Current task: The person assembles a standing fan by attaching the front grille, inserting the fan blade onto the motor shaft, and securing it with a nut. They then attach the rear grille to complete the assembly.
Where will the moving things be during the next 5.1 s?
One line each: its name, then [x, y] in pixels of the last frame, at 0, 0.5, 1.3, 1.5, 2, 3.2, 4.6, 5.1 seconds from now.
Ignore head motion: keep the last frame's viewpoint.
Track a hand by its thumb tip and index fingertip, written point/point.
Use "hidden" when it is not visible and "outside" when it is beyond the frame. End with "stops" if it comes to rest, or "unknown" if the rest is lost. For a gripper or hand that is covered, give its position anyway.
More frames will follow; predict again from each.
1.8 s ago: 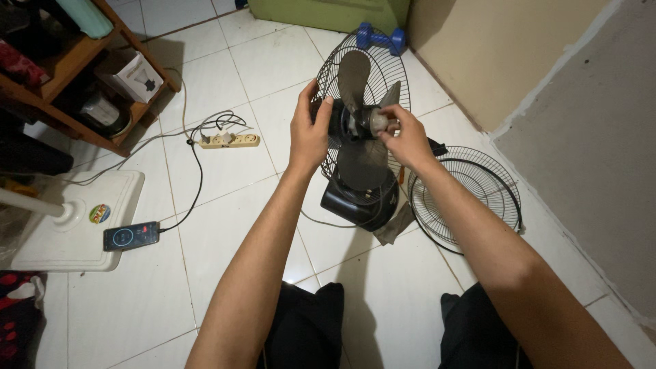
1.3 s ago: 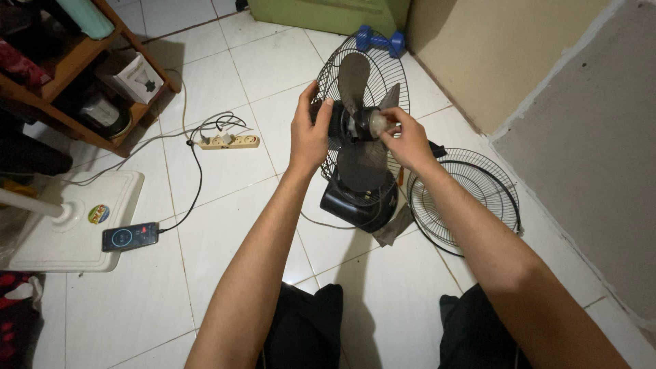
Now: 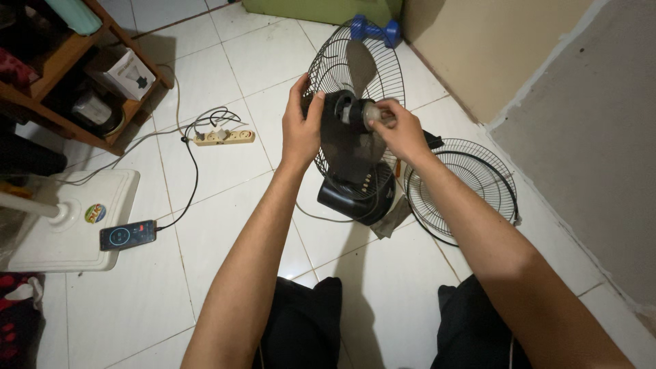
left hand: [320, 94]/[306, 75] [329, 96]/[304, 65] [339, 136]/[361, 91] [346, 120]/[354, 89] [345, 123]/[348, 96] [344, 120]/[345, 97] [393, 134]/[393, 132] [452, 159]/[454, 146]
right hand: [372, 123]/[377, 109] [374, 128]/[373, 107] [377, 129]/[372, 106] [374, 129]/[371, 108] [370, 116]/[380, 109] [368, 119]/[375, 108] [463, 127]/[472, 108] [536, 168]/[545, 152]

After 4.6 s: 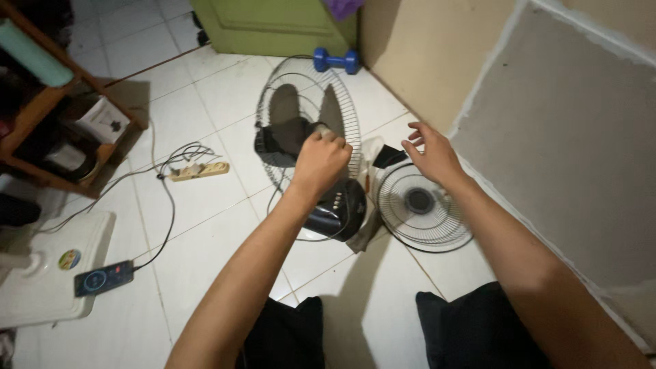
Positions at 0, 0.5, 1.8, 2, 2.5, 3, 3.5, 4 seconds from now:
front wire grille with black rim ring: [422, 202] [422, 202] [431, 211] [430, 211] [429, 211] [435, 201] [448, 176] [436, 147]
left hand: [340, 155]/[340, 153] [401, 172]/[401, 160] [387, 194]/[379, 188] [385, 196]/[379, 193] [381, 198]/[374, 191] [384, 194]/[386, 190] [381, 171]/[384, 161] [343, 130]/[348, 122]
right hand: [404, 143]/[410, 125] [476, 173]/[483, 158] [483, 204]/[486, 207] [483, 204]/[484, 208] [480, 200]/[480, 201] [490, 186]/[484, 187] [525, 166]/[512, 165] [536, 125]/[520, 123]

